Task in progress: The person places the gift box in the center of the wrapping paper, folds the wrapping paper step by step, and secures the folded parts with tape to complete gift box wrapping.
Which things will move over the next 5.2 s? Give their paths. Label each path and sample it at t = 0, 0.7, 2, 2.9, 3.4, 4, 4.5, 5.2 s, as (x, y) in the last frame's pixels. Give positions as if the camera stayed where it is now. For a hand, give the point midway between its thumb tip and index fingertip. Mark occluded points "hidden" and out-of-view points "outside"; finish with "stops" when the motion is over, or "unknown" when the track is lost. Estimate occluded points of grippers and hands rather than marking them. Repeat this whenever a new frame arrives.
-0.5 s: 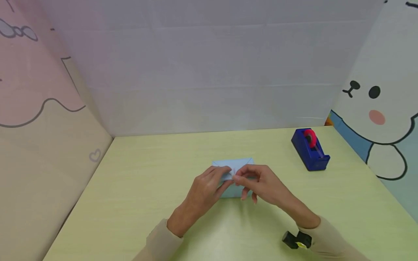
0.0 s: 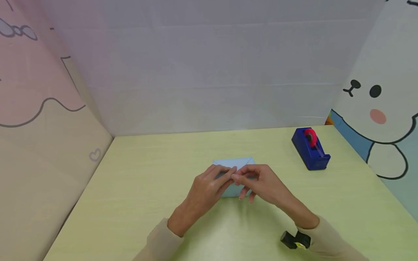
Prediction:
left hand: (234, 176) (231, 174) (234, 175) (237, 176) (236, 176) (233, 176) (226, 177) (221, 170)
right hand: (233, 178) (235, 181) (237, 183) (236, 186) (244, 186) (244, 176) (247, 174) (247, 166)

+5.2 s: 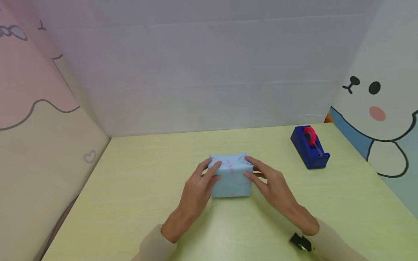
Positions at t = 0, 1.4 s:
small strip of pink tape: (231, 167) (234, 185)

